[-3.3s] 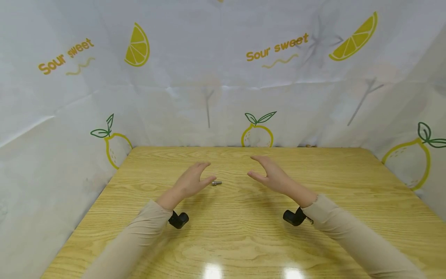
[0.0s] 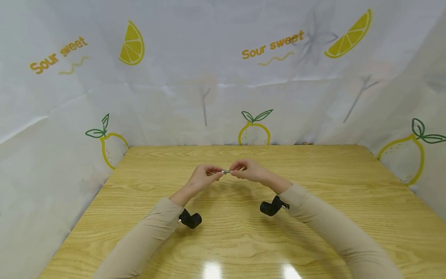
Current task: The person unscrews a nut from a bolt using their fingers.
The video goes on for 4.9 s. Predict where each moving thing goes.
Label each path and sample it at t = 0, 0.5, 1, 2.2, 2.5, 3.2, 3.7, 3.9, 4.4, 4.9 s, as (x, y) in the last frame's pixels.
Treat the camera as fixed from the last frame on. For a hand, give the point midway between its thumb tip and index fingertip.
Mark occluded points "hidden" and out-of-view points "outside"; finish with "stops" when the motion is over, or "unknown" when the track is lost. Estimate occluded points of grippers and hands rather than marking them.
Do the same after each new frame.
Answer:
small silver hex nut: (224, 172) (231, 171) (232, 173) (234, 175) (233, 175) hidden hidden hidden hidden hidden

